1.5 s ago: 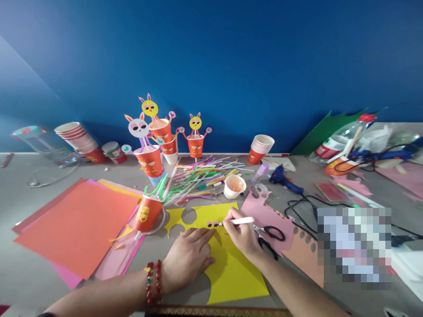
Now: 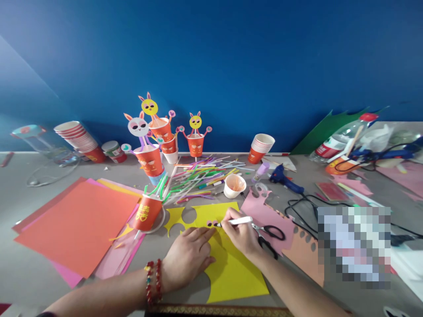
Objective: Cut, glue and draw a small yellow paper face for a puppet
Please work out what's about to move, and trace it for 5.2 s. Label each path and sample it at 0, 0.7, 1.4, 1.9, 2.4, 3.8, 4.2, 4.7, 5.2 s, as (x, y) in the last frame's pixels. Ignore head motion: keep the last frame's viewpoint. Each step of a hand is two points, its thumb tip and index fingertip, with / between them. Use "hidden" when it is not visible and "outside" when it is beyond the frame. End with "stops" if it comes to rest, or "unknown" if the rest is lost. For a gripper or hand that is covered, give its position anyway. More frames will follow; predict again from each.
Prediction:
white marker with black tip: (236, 221) (236, 221) (237, 221) (238, 220) (236, 221) (282, 208) (261, 229) (259, 242) (256, 257)
left hand: (213, 258)/(209, 251) (213, 258)/(209, 250) (213, 259)/(209, 251) (213, 258)/(209, 251) (213, 258)/(209, 251) (212, 247)/(213, 242) (213, 236)/(208, 244) (233, 254)/(220, 248) (235, 258)/(221, 247)
right hand: (225, 218)/(228, 227) (224, 218)/(228, 227) (226, 218)/(229, 226) (226, 217)/(230, 226) (226, 218)/(229, 226) (255, 199)/(257, 203) (243, 222)/(246, 230) (237, 235)/(241, 246) (238, 240)/(234, 253)

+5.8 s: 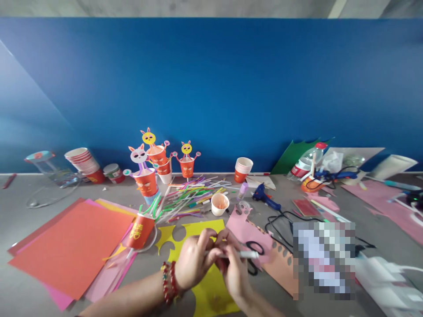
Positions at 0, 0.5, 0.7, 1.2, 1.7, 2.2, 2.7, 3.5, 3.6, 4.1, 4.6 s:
white marker with black tip: (237, 254) (217, 226) (211, 218) (201, 204) stops
thin gel pen: hidden hidden hidden (231, 203) (245, 202) (230, 231) (214, 225) (214, 229) (214, 229) (211, 231) (210, 230)
left hand: (219, 247)/(218, 238) (184, 212)/(187, 212) (192, 215)/(198, 214) (193, 226)/(200, 225) (196, 216)/(201, 215) (189, 261)/(198, 245) (192, 268)/(201, 247) (189, 262)/(197, 248) stops
right hand: (219, 239)/(217, 247) (245, 216)/(244, 220) (234, 214)/(233, 214) (233, 206)/(234, 209) (247, 201)/(247, 205) (229, 231)/(223, 231) (204, 231)/(204, 232) (203, 231)/(205, 235) stops

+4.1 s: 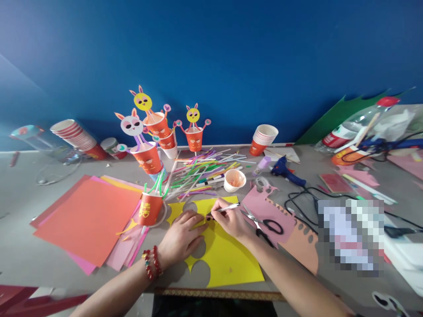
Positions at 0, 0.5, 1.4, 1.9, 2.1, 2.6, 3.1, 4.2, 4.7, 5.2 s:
thin gel pen: (224, 210) (224, 209) (225, 209) (228, 208) (226, 208) (227, 209) (231, 208) stops
right hand: (215, 211)/(216, 215) (214, 211)/(215, 216) (216, 210)/(217, 215) (216, 208)/(219, 214) (217, 210)/(220, 215) (218, 208)/(221, 214) (220, 210)/(223, 216) stops

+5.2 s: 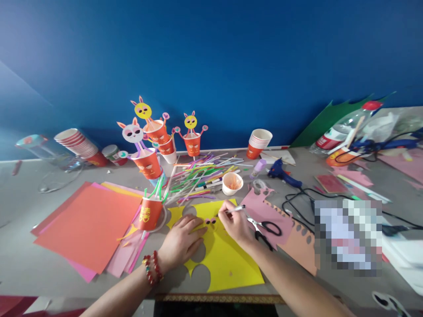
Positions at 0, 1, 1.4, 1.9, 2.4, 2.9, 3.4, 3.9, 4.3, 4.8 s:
thin gel pen: (231, 210) (233, 210) (229, 220) (233, 222) stops
right hand: (222, 211)/(224, 217) (221, 211)/(223, 216) (217, 220)/(219, 222) (219, 220)/(224, 228) stops

